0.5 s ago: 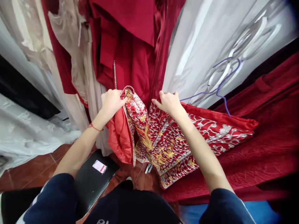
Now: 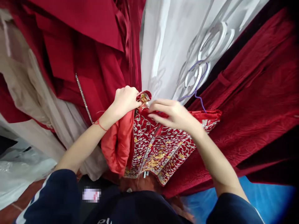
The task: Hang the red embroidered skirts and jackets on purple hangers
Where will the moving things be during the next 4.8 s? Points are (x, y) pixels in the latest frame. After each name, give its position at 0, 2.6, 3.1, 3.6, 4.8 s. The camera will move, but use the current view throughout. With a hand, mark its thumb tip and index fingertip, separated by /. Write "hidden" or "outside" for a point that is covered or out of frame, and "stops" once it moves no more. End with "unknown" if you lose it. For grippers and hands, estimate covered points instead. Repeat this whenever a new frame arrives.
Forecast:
red jacket with gold embroidery: (122, 134) hidden (156, 112) (155, 112) (168, 104)
left hand: (140, 102)/(135, 101) (139, 87)/(141, 86) unknown

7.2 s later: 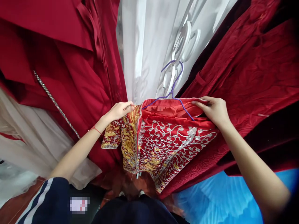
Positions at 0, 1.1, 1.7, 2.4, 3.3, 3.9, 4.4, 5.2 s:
red jacket with gold embroidery: (133, 128) (130, 131) (123, 131) (120, 129) (121, 130) (138, 133) (145, 138) (146, 136)
left hand: (135, 107)/(134, 109) (135, 116)/(135, 113) (129, 111)/(119, 109) (123, 107)/(112, 105) (126, 107)/(116, 108) (126, 110)/(120, 110) (131, 114)/(124, 112) (188, 115)/(184, 106)
right hand: (194, 101)/(194, 102) (187, 112)/(192, 114) (194, 119)/(193, 121) (195, 118)/(194, 115) unknown

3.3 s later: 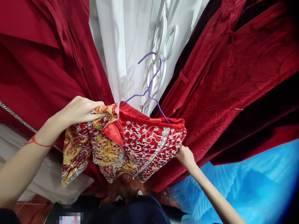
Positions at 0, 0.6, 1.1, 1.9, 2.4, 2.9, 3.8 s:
red jacket with gold embroidery: (105, 138) (125, 139) (134, 142) (134, 140) (140, 134) (140, 136) (148, 137)
left hand: (107, 112)/(97, 113) (109, 115)/(102, 115) (116, 118)/(108, 117) (173, 115)/(169, 106) (171, 108)/(165, 102) (167, 110)/(166, 106) (162, 111)/(166, 105)

